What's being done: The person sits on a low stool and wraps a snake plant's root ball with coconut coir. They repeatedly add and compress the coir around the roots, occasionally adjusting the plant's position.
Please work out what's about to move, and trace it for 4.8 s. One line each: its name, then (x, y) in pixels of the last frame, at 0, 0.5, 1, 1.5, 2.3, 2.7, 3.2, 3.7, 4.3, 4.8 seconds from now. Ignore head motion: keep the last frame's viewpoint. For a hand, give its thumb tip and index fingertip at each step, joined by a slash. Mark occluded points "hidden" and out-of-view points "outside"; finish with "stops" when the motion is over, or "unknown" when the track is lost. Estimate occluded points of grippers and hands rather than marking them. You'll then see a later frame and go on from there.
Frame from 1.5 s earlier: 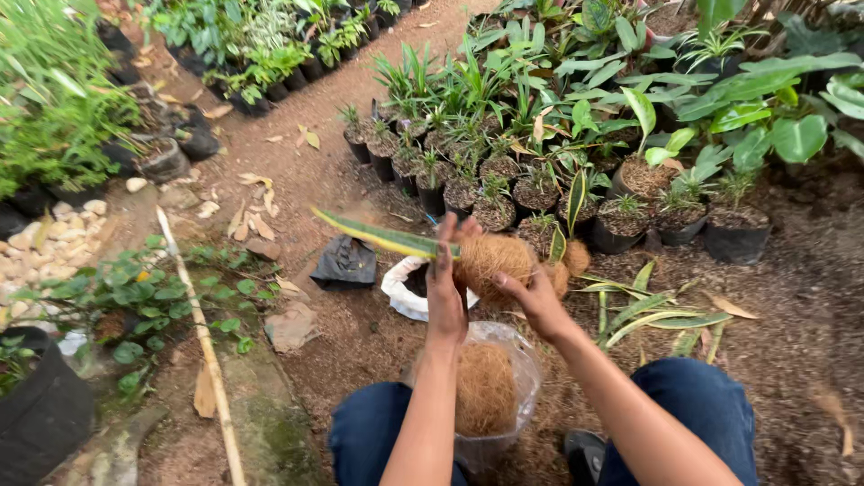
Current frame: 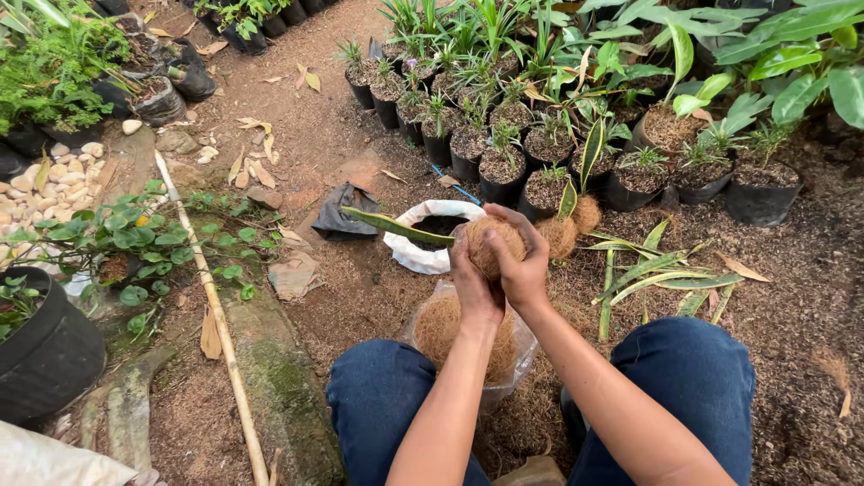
snake plant with coir-wrapped root ball: (491, 246) (525, 231) (491, 257) (487, 257) (488, 259) (508, 241) (482, 258) (459, 284) (453, 285) (447, 302)
left hand: (460, 237)/(474, 223) (459, 249)/(462, 218) (484, 244)/(476, 227) (461, 233)/(477, 228) (502, 249)/(486, 234) (474, 233)/(472, 207) (482, 243)/(472, 233) (451, 264)/(441, 256) (476, 288)/(434, 249) (469, 306)/(447, 277)
right hand: (486, 234)/(489, 211) (544, 222)/(550, 209) (510, 237)/(503, 228) (469, 295)/(484, 239) (512, 235)/(497, 221) (522, 228)/(526, 217) (505, 230)/(487, 233) (459, 267)/(460, 243) (479, 255)/(459, 260) (457, 290)/(450, 278)

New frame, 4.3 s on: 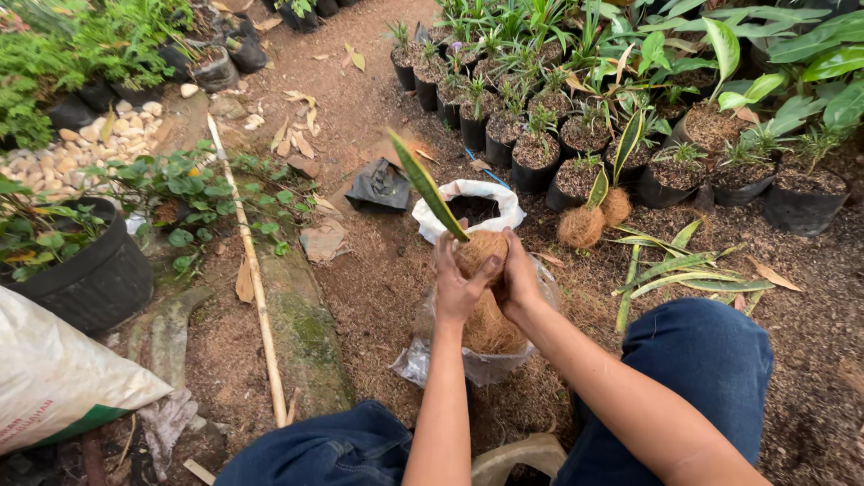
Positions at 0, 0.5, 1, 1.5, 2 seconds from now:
snake plant with coir-wrapped root ball: (481, 255) (472, 273) (486, 308) (497, 298) (494, 307)
left hand: (503, 256)/(466, 215) (494, 277)/(475, 248) (503, 302)/(479, 261) (506, 299)/(487, 253) (509, 313)/(487, 262)
right hand: (508, 231)/(487, 236) (483, 262)/(477, 252) (484, 314)/(486, 287) (492, 303)/(497, 278) (496, 313)/(493, 293)

